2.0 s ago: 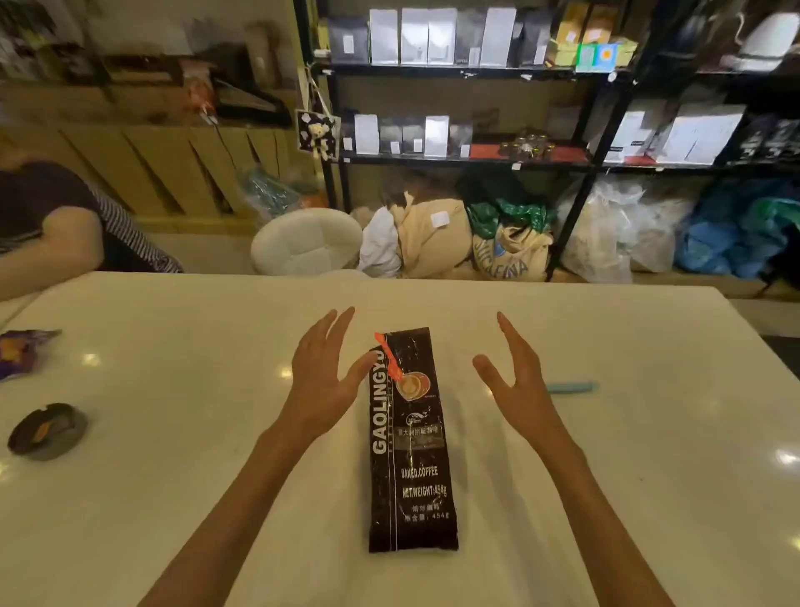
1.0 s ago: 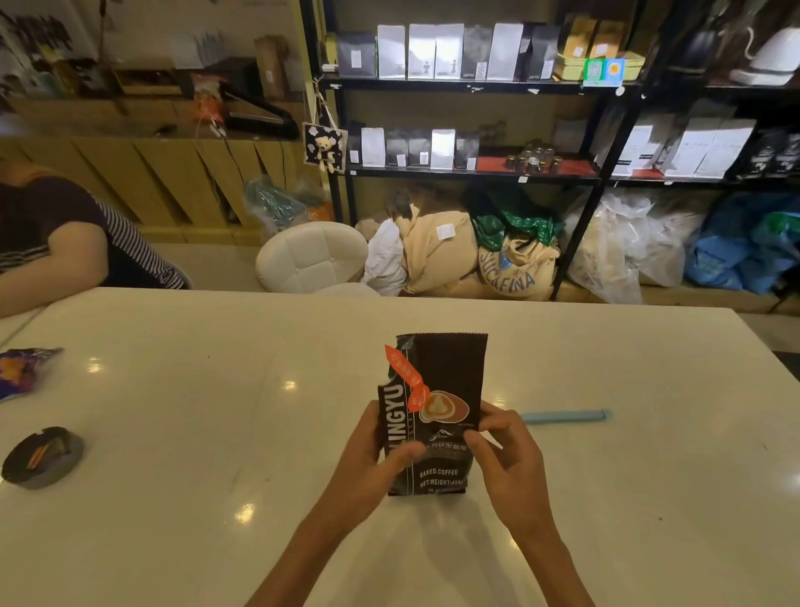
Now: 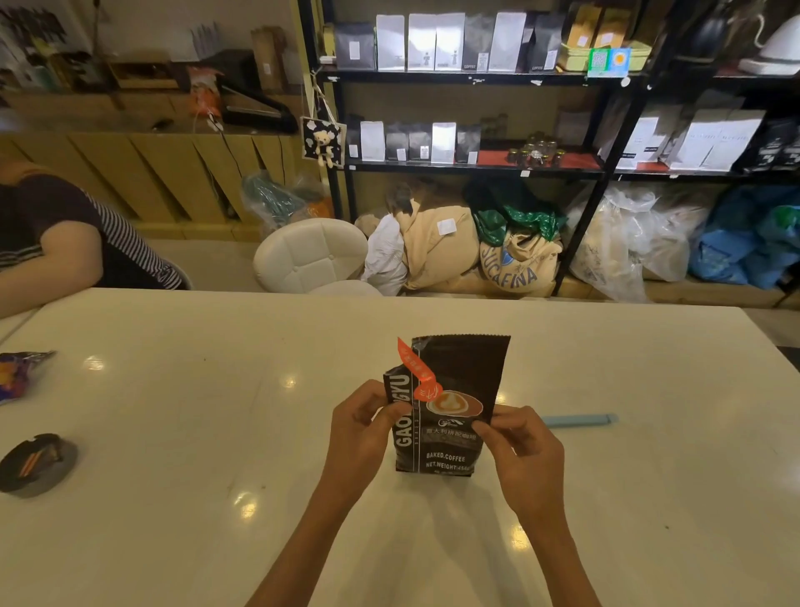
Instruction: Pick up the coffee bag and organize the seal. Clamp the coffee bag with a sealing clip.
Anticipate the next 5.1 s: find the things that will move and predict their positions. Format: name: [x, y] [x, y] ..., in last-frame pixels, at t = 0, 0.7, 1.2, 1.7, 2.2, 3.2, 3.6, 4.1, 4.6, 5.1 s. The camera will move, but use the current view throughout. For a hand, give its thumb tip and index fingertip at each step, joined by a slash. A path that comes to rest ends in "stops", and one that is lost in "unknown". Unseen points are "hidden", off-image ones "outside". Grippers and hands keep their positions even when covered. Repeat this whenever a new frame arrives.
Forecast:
dark brown coffee bag: [444, 411] [444, 412] [442, 454] [420, 428] [430, 445] [447, 440] [441, 446] [457, 449] [450, 453] [450, 454]
light blue sealing clip: [575, 419] [575, 419] [575, 419] [575, 419] [575, 419] [479, 406] [476, 421] [512, 367] [476, 414] [488, 417]
left hand: [402, 401]/[413, 391] [417, 407]/[429, 369] [422, 389]/[429, 391] [370, 338]/[389, 349] [398, 374]/[408, 390] [425, 397]/[446, 405] [423, 404]/[433, 418] [447, 403]/[457, 414] [431, 400]/[435, 425] [424, 402]/[437, 416]
right hand: [479, 425]/[486, 422] [484, 418]/[481, 389] [439, 388]/[460, 381] [434, 382]/[433, 381] [483, 383]/[448, 423] [501, 409]/[480, 396] [487, 434]/[478, 406] [473, 387]/[471, 358] [487, 421]/[482, 399] [495, 415]/[488, 391]

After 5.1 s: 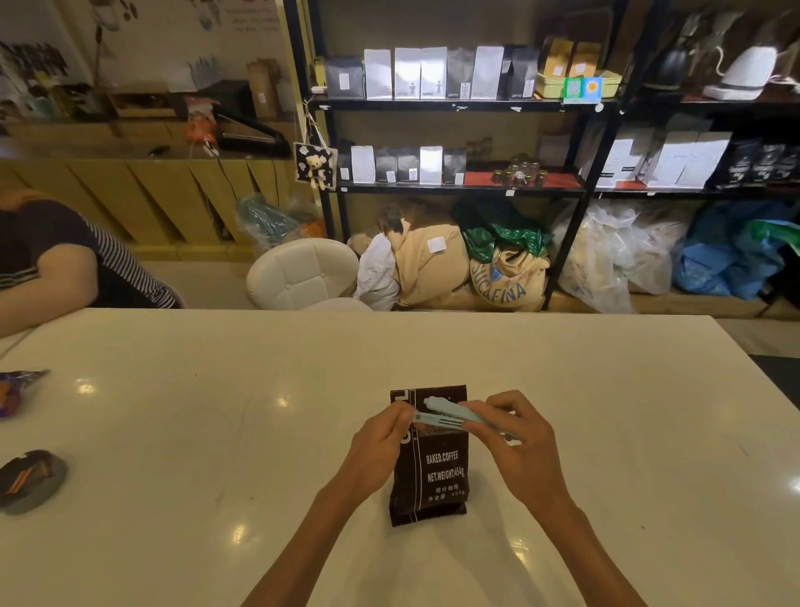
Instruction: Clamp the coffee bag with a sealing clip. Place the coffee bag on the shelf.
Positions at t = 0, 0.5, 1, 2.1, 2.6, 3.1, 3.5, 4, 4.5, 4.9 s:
dark brown coffee bag: [430, 458] [412, 444] [425, 454] [420, 451] [419, 451] [424, 434] [436, 447] outside outside outside
light blue sealing clip: [462, 419] [436, 422] [447, 406] [412, 396] [413, 396] [421, 378] [433, 382] outside outside outside
left hand: [406, 410]/[419, 423] [384, 400]/[398, 420] [407, 422]/[379, 374] [391, 394]/[390, 398] [388, 395]/[385, 401] [412, 399]/[397, 380] [408, 408]/[423, 414] outside outside outside
right hand: [470, 419]/[465, 396] [490, 433]/[471, 426] [484, 409]/[479, 403] [446, 392]/[456, 382] [445, 394]/[454, 382] [454, 383]/[432, 390] [438, 422]/[458, 408] outside outside outside

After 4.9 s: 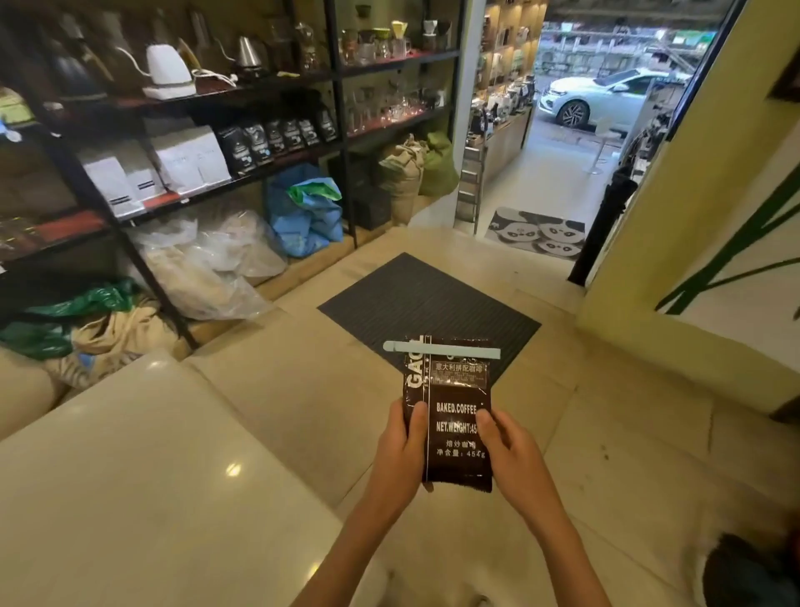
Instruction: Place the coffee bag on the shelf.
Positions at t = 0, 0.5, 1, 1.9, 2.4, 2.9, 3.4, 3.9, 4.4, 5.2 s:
dark brown coffee bag: [449, 412] [483, 273] [364, 188] [59, 199] outside outside outside outside outside outside
light blue sealing clip: [442, 349] [478, 227] [352, 151] [18, 169] outside outside outside outside outside outside
left hand: [425, 404]/[430, 403] [467, 272]/[466, 275] [350, 197]/[351, 201] [50, 217]/[47, 214] outside outside outside outside outside outside
right hand: [478, 414]/[462, 408] [500, 276]/[489, 273] [374, 197]/[366, 188] [72, 204]/[71, 201] outside outside outside outside outside outside

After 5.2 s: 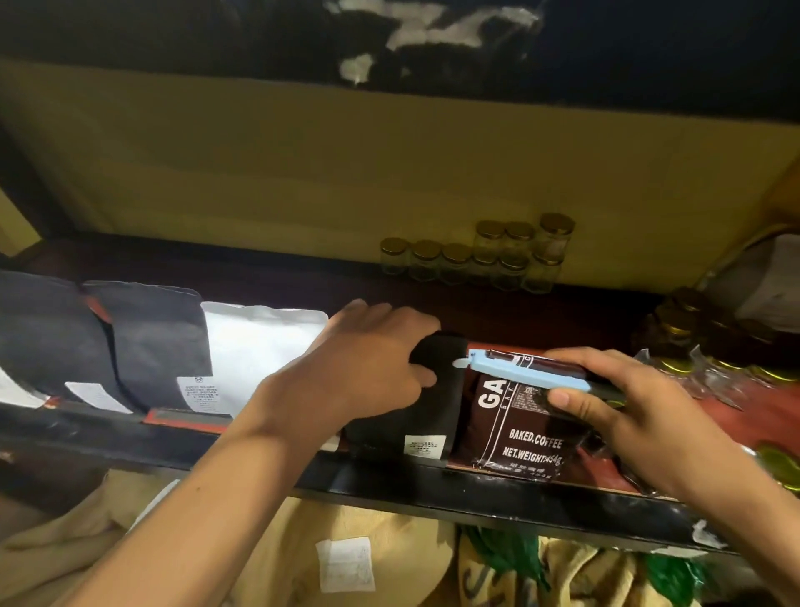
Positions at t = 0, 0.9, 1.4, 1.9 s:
left hand: [441, 360]/[446, 316] [441, 363]/[452, 322] [386, 352]/[395, 312] [339, 338]/[386, 328]
right hand: [561, 399]/[536, 361] [485, 402]/[507, 312] [579, 375]/[594, 306] [584, 404]/[648, 357]

